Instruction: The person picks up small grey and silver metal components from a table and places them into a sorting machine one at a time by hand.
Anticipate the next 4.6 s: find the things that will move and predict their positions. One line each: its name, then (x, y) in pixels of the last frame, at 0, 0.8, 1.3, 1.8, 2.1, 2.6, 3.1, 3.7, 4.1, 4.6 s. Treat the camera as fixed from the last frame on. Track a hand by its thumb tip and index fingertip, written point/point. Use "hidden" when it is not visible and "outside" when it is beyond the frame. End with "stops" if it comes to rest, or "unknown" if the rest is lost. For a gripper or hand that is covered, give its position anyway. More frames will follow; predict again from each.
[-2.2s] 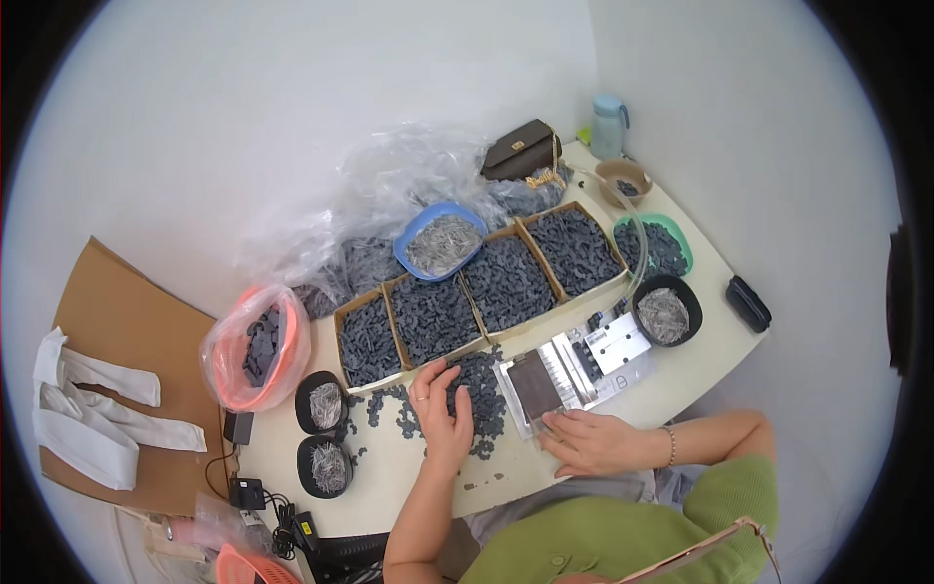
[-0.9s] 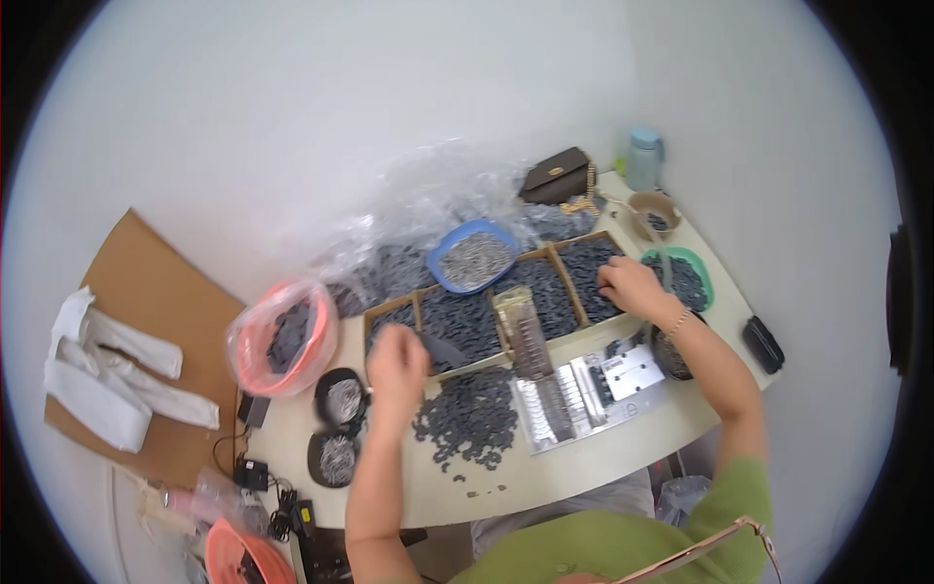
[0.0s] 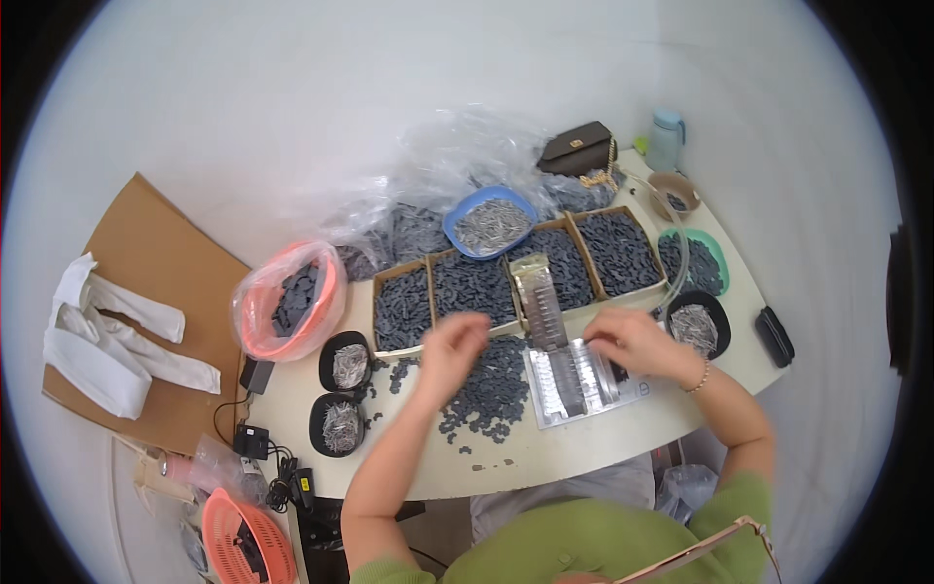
left hand: (485, 335)/(485, 323) (557, 416)/(550, 411) (520, 388)/(522, 374) (466, 305)/(466, 303) (537, 399)/(543, 389) (539, 418)/(543, 403) (512, 384)/(509, 375) (547, 418)/(557, 395) (487, 392)/(489, 379) (532, 374)/(534, 371)
right hand: (598, 347)/(594, 339) (568, 400)/(565, 394) (572, 418)/(561, 406) (568, 425)/(558, 415) (577, 297)/(578, 298) (561, 343)/(557, 337) (567, 406)/(553, 398) (546, 371)/(536, 368) (519, 374)/(514, 368) (569, 403)/(552, 380)

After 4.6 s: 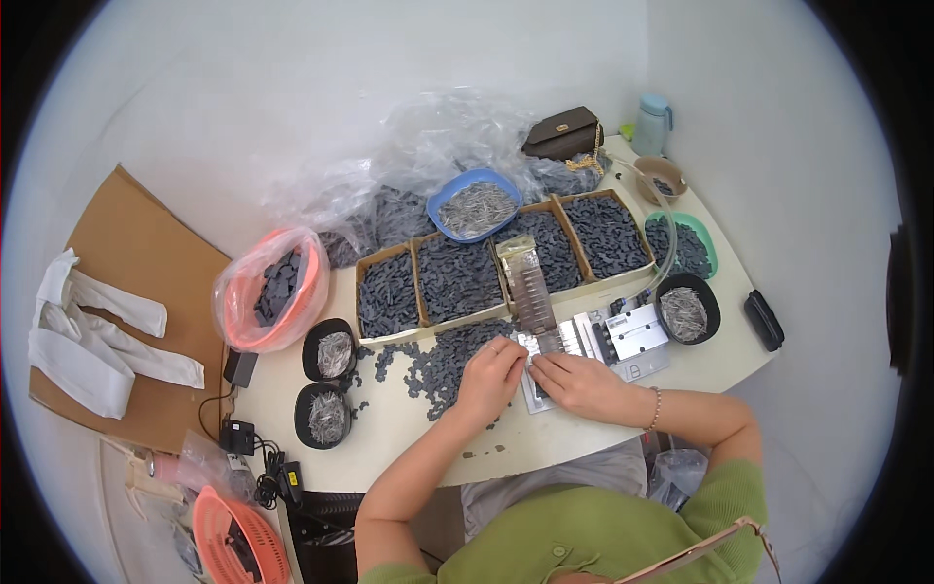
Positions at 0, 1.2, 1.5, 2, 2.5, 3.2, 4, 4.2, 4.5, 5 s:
left hand: (519, 359)/(521, 356) (520, 388)/(526, 368) (489, 361)/(490, 353) (524, 352)/(523, 340) (541, 372)/(531, 347) (449, 400)/(437, 373) (313, 410)/(307, 409) (305, 406)/(301, 408) (508, 394)/(508, 392) (553, 413)/(559, 388)
right hand: (557, 388)/(540, 364) (504, 342)/(496, 339) (524, 336)/(515, 331) (560, 370)/(544, 355) (689, 252)/(688, 246) (544, 342)/(545, 334) (558, 348)/(550, 338) (648, 300)/(642, 291) (676, 320)/(679, 314) (634, 342)/(638, 337)

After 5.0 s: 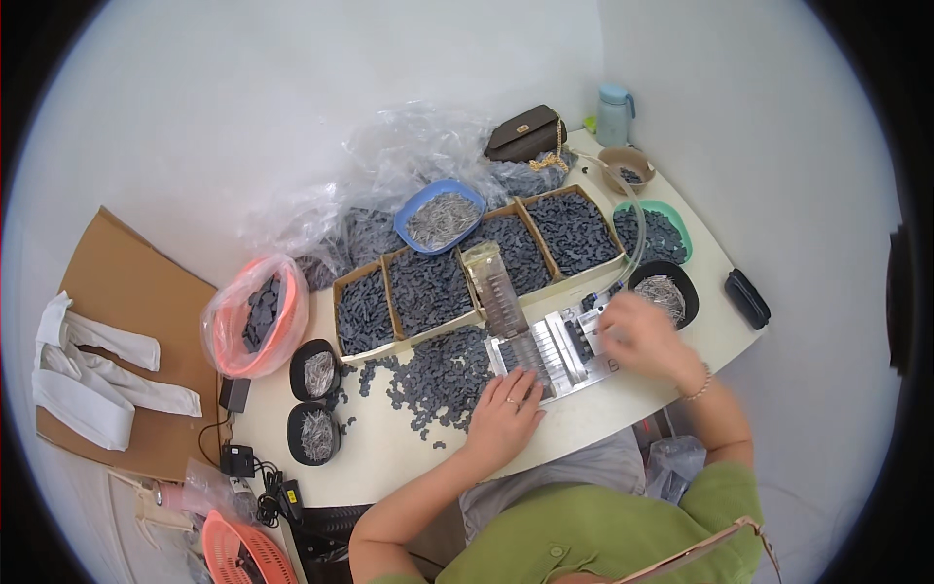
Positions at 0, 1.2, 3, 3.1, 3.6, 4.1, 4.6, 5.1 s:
left hand: (536, 413)/(539, 388) (324, 373)/(322, 373) (529, 403)/(524, 373) (518, 397)/(514, 369) (525, 389)/(510, 350) (540, 389)/(519, 346) (533, 410)/(517, 365) (557, 415)/(525, 368)
right hand: (610, 335)/(613, 330) (480, 239)/(477, 235) (531, 353)/(528, 345) (537, 355)/(533, 346) (548, 361)/(533, 341) (545, 358)/(529, 336) (561, 382)/(540, 361) (554, 372)/(536, 357)

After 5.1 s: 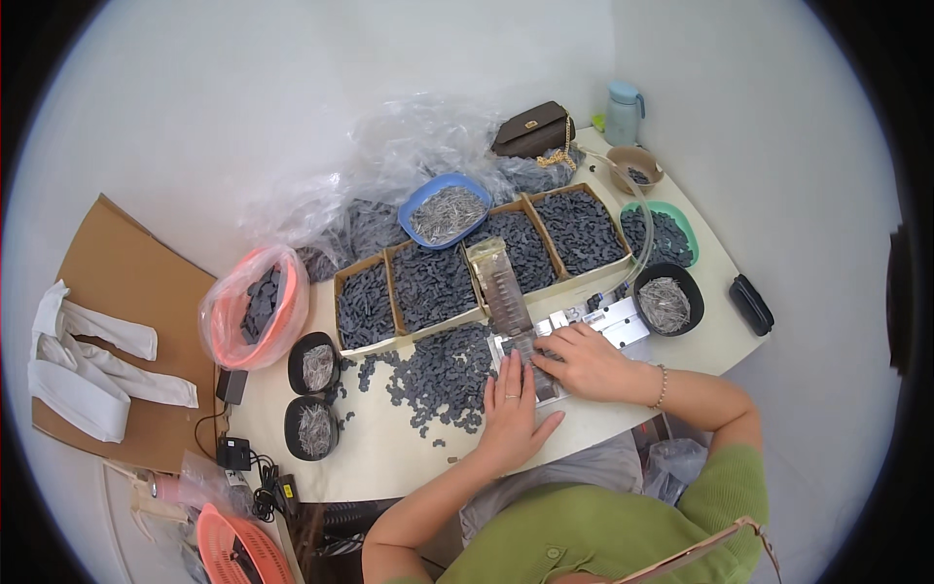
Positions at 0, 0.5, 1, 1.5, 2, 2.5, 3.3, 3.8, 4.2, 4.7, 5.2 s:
left hand: (558, 415)/(526, 367) (539, 412)/(518, 365) (527, 423)/(510, 379) (539, 413)/(527, 369) (393, 374)/(371, 347) (310, 425)/(305, 423) (380, 396)/(380, 392) (523, 371)/(520, 359) (515, 386)/(516, 374) (523, 389)/(521, 375) (527, 386)/(524, 374)
right hand: (555, 372)/(538, 356) (535, 369)/(535, 355) (533, 370)/(534, 357) (505, 295)/(508, 291) (529, 267)/(520, 255) (594, 289)/(584, 278) (551, 352)/(542, 341) (544, 368)/(542, 362) stops

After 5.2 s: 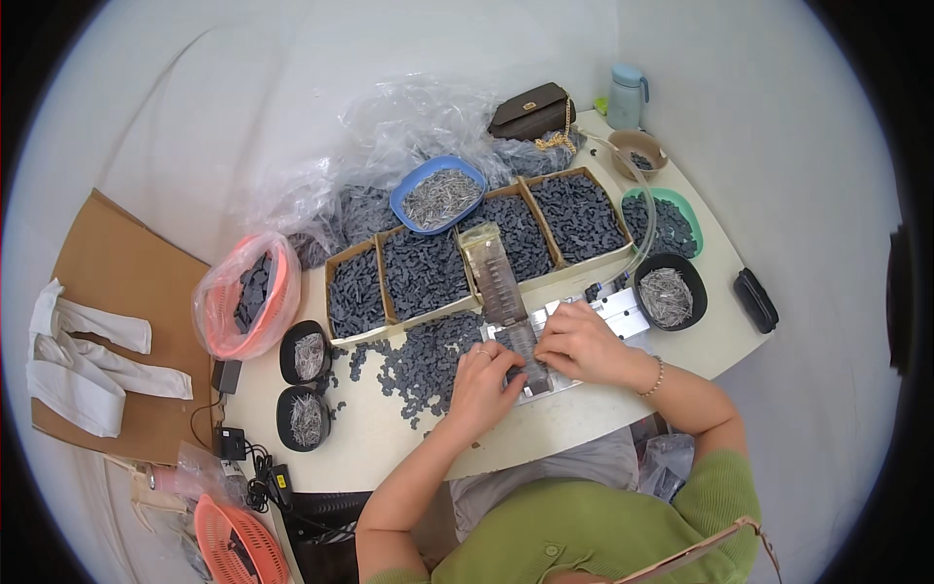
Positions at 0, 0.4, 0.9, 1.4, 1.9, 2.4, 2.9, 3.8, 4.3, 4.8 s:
left hand: (521, 378)/(519, 366) (519, 393)/(512, 370) (518, 396)/(515, 371) (519, 388)/(515, 362) (517, 396)/(519, 374) (515, 397)/(516, 381) (517, 382)/(515, 370) (512, 381)/(515, 373) stops

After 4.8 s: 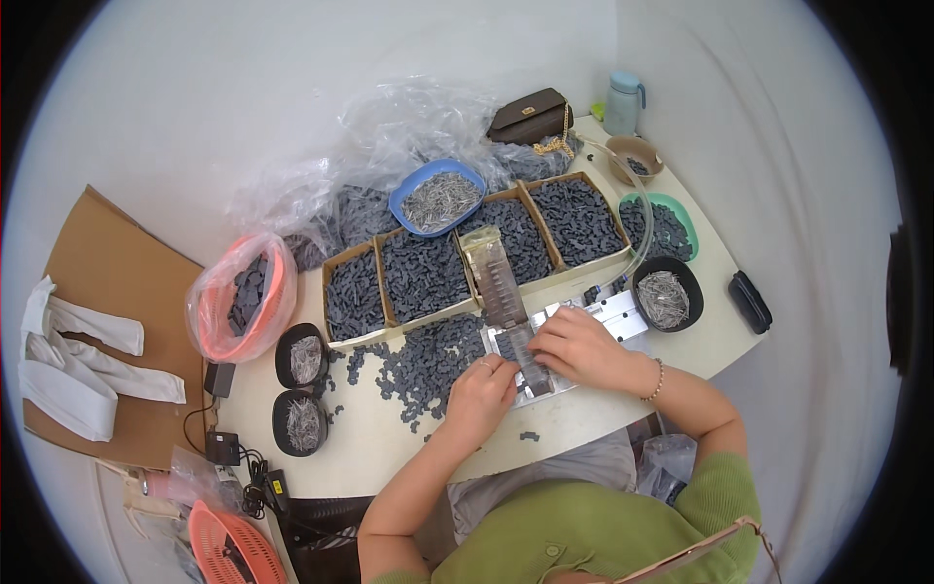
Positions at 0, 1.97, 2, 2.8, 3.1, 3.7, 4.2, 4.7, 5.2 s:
small curved grey component: (530, 435) (530, 435) (530, 435) (525, 441) (522, 382) hidden hidden hidden hidden
left hand: (509, 379)/(515, 369) (328, 412)/(329, 408) (317, 416)/(314, 410) (305, 358)/(304, 355) (293, 356)/(292, 355) (522, 376)/(525, 368) (530, 397)/(526, 363) (518, 394)/(517, 385) (499, 391)/(499, 382)
right hand: (541, 364)/(536, 351) (518, 315)/(508, 301) (515, 312)/(505, 298) (533, 444)/(535, 431) (544, 395)/(529, 386) (572, 399)/(576, 388) (573, 395)/(575, 387) (568, 391)/(566, 382) (540, 399)/(538, 392)

